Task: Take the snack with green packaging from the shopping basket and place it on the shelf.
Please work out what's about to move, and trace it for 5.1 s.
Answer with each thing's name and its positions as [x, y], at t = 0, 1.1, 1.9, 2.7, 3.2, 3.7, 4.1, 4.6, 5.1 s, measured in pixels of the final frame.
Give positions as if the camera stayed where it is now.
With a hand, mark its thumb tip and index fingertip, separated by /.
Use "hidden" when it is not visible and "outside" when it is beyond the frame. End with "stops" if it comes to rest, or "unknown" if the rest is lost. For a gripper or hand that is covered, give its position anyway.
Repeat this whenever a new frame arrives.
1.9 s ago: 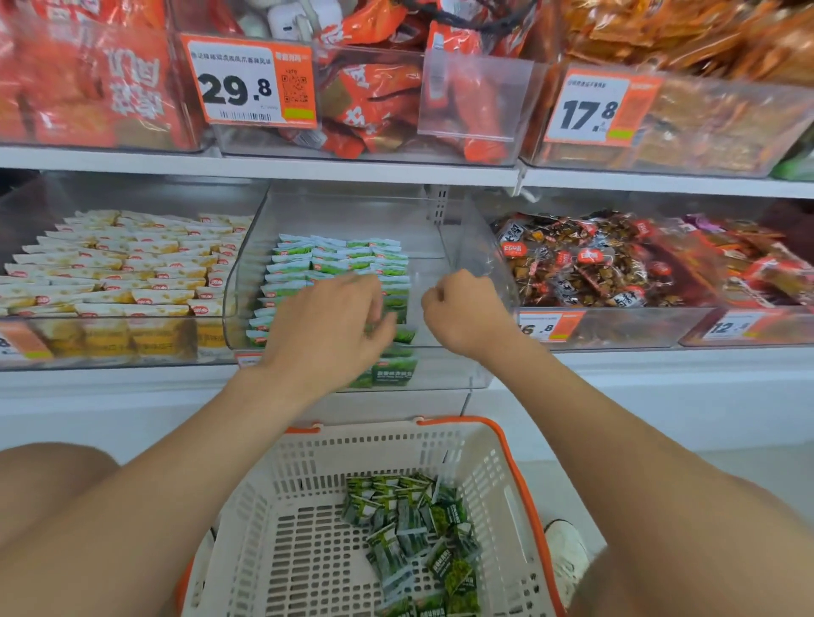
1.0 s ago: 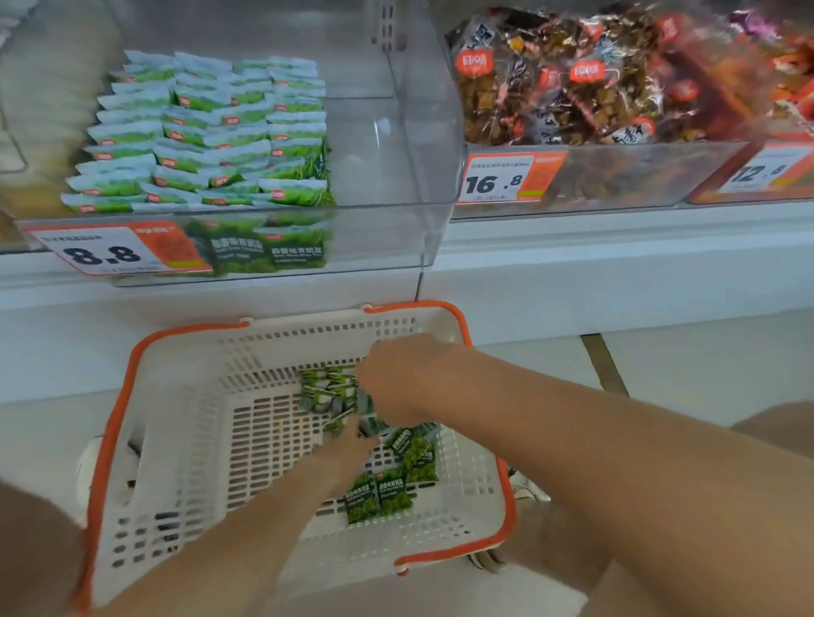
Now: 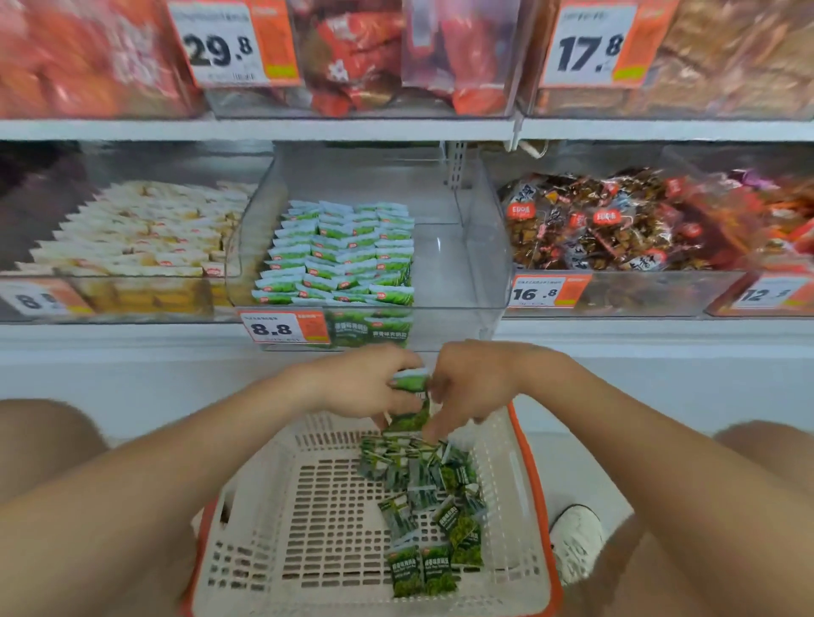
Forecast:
green snack packet: [410, 393] [438, 231] [420, 213] [422, 221] stops
green snack packet: [438, 569] [438, 569] [438, 569] [438, 569] [438, 569] [429, 510] [401, 388] [385, 280] [425, 230]
left hand: [426, 400]/[421, 393] [396, 279]/[397, 247] [391, 288]/[396, 259] [406, 428]/[382, 429] unknown
right hand: [421, 432]/[458, 420] [442, 226]/[451, 207] [440, 221]/[448, 196] [435, 408]/[420, 406] [454, 545]/[444, 534] [426, 523]/[441, 519] [405, 394]/[396, 383] [393, 281]/[402, 258] [447, 244]/[447, 224]

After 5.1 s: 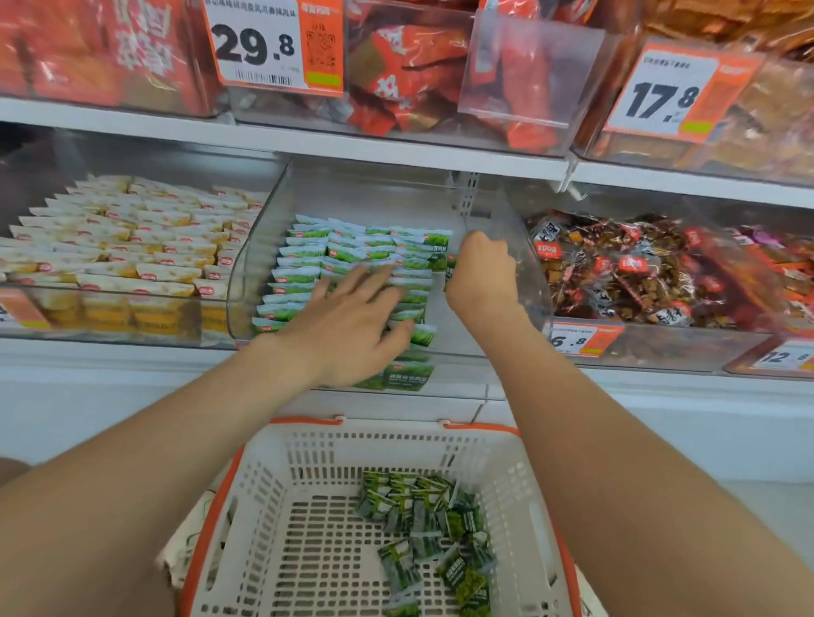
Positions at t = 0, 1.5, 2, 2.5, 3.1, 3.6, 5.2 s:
green snack packet: hidden hidden hidden [367, 487] [404, 377] [452, 293] [441, 271]
left hand: [408, 319]/[404, 289] [357, 500]/[341, 514] unknown
right hand: [472, 281]/[473, 260] [426, 475]/[415, 473] [376, 513]/[370, 497] [374, 486]/[368, 471] [415, 383]/[414, 372] [445, 296]/[468, 300] [430, 425]/[418, 427]

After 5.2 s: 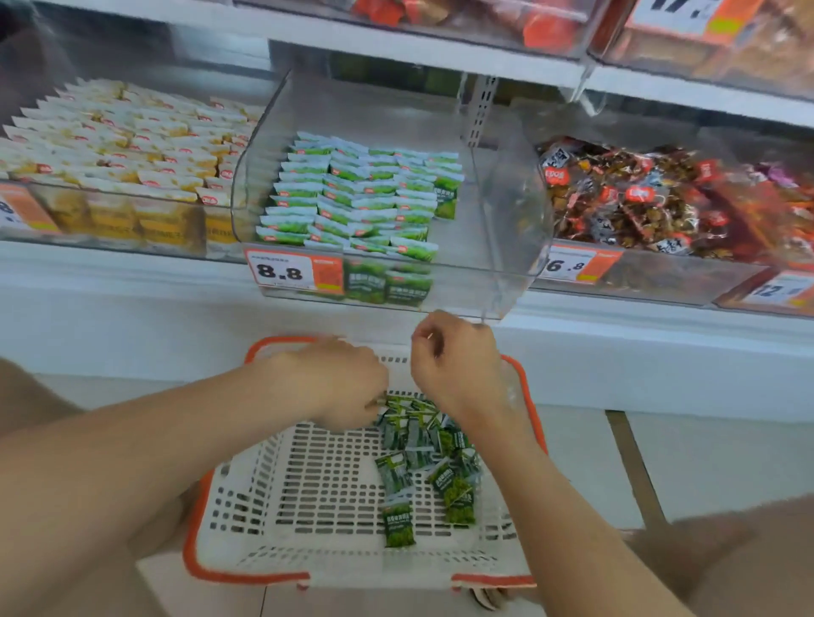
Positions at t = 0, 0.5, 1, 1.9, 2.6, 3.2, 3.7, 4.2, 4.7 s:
green snack packet: [398, 523] [387, 535] [394, 460] [423, 299] [450, 191] [443, 203] stops
green snack packet: [393, 472] [393, 472] [393, 472] [393, 472] [393, 472] [393, 472] [393, 472] [393, 472] [399, 492]
right hand: [427, 338]/[416, 340] [403, 536]/[382, 529] [373, 462]/[375, 474] [419, 298]/[433, 320] [461, 195]/[477, 185] [462, 206]/[467, 202] [454, 333]/[443, 329] [455, 430]/[446, 435] [448, 439]/[437, 428]

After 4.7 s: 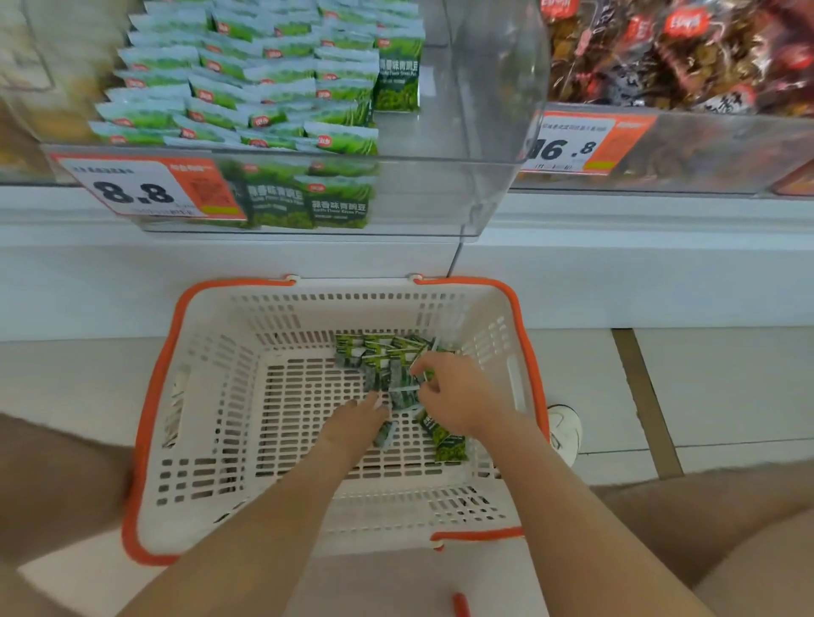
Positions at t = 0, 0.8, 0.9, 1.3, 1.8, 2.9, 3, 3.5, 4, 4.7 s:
green snack packet: [383, 433] [365, 324] [363, 316] [378, 238] [394, 58] [399, 71] stops
green snack packet: hidden hidden hidden [350, 354] [350, 354] [350, 354] [350, 354] [350, 354] [353, 358] [369, 286]
left hand: [352, 432]/[380, 408] [365, 350]/[372, 327] [363, 345]/[368, 320] [392, 280]/[358, 266] [336, 126]/[316, 97] [348, 282]/[332, 284] [333, 319]/[334, 323] [339, 362]/[350, 346] [335, 360]/[342, 363] [336, 305]/[362, 299]
right hand: [427, 382]/[415, 369] [372, 332]/[385, 333] [367, 323]/[377, 320] [382, 244]/[432, 267] [425, 67]/[447, 30] [426, 196]/[403, 177] [414, 266]/[400, 246] [410, 348]/[410, 354] [415, 350]/[405, 350] [374, 303]/[379, 311]

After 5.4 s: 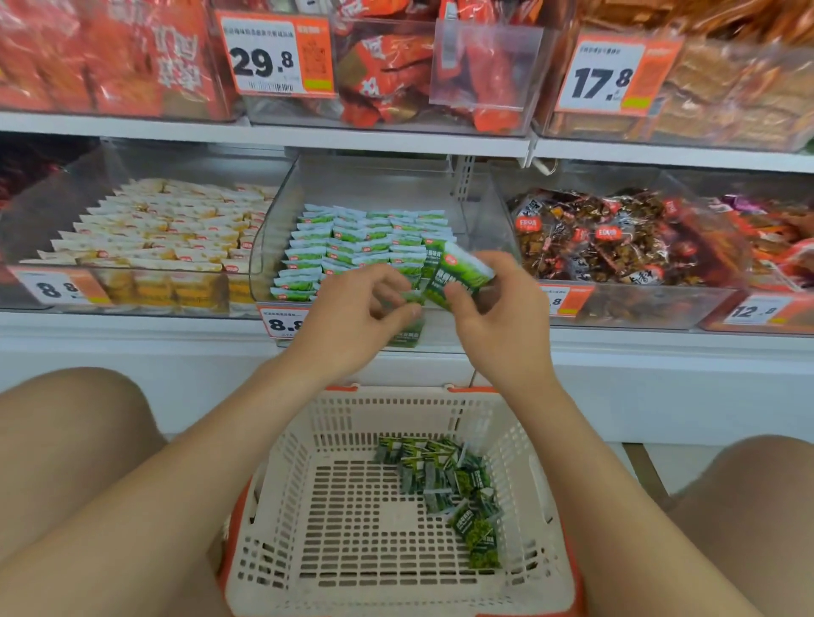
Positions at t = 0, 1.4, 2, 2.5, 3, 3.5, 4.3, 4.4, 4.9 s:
green snack packet: [454, 274] [437, 264] [437, 264] [437, 264] [437, 264] [437, 264] hidden hidden hidden
green snack packet: [389, 450] [389, 450] [389, 450] [397, 453] [400, 443] [418, 392] [444, 259] [438, 265] [435, 268]
left hand: [420, 308]/[411, 290] [417, 332]/[396, 340] [387, 443]/[390, 440] [381, 462]/[393, 449] [387, 429]/[400, 430] [413, 406]/[422, 394] [402, 299]/[394, 304] [403, 298]/[394, 310] [402, 299]/[393, 313]
right hand: [453, 283]/[462, 264] [456, 276]/[439, 268] [449, 420]/[444, 411] [448, 437]/[445, 441] [412, 457]/[407, 416] [420, 385]/[426, 401] [449, 255]/[461, 234] [445, 267]/[453, 245] [446, 275]/[455, 263]

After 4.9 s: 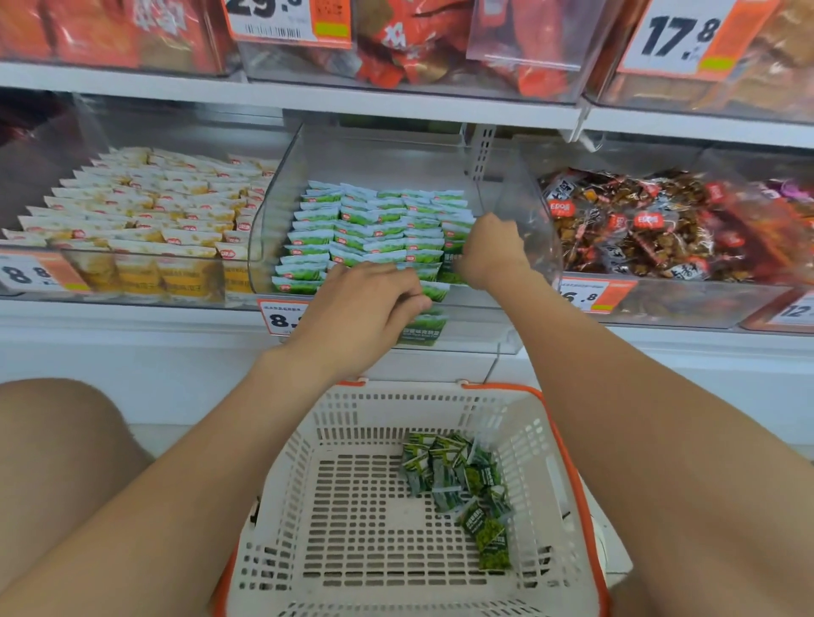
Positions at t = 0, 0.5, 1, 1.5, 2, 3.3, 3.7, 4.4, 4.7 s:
green snack packet: hidden hidden [421, 456] [418, 452] [433, 415] [475, 267] [456, 265] stops
left hand: [426, 294]/[413, 309] [454, 386]/[433, 394] [411, 474]/[411, 465] [398, 453]/[410, 443] [403, 417]/[425, 418] [439, 284]/[414, 262] [437, 287]/[415, 265] [451, 400]/[440, 404] [413, 446]/[410, 453]
right hand: [466, 263]/[476, 251] [480, 342]/[474, 341] [467, 434]/[467, 439] [474, 441]/[466, 441] [435, 426]/[437, 410] [494, 262]/[497, 240] [467, 264]/[477, 246] [491, 355]/[481, 358] [482, 449]/[484, 449]

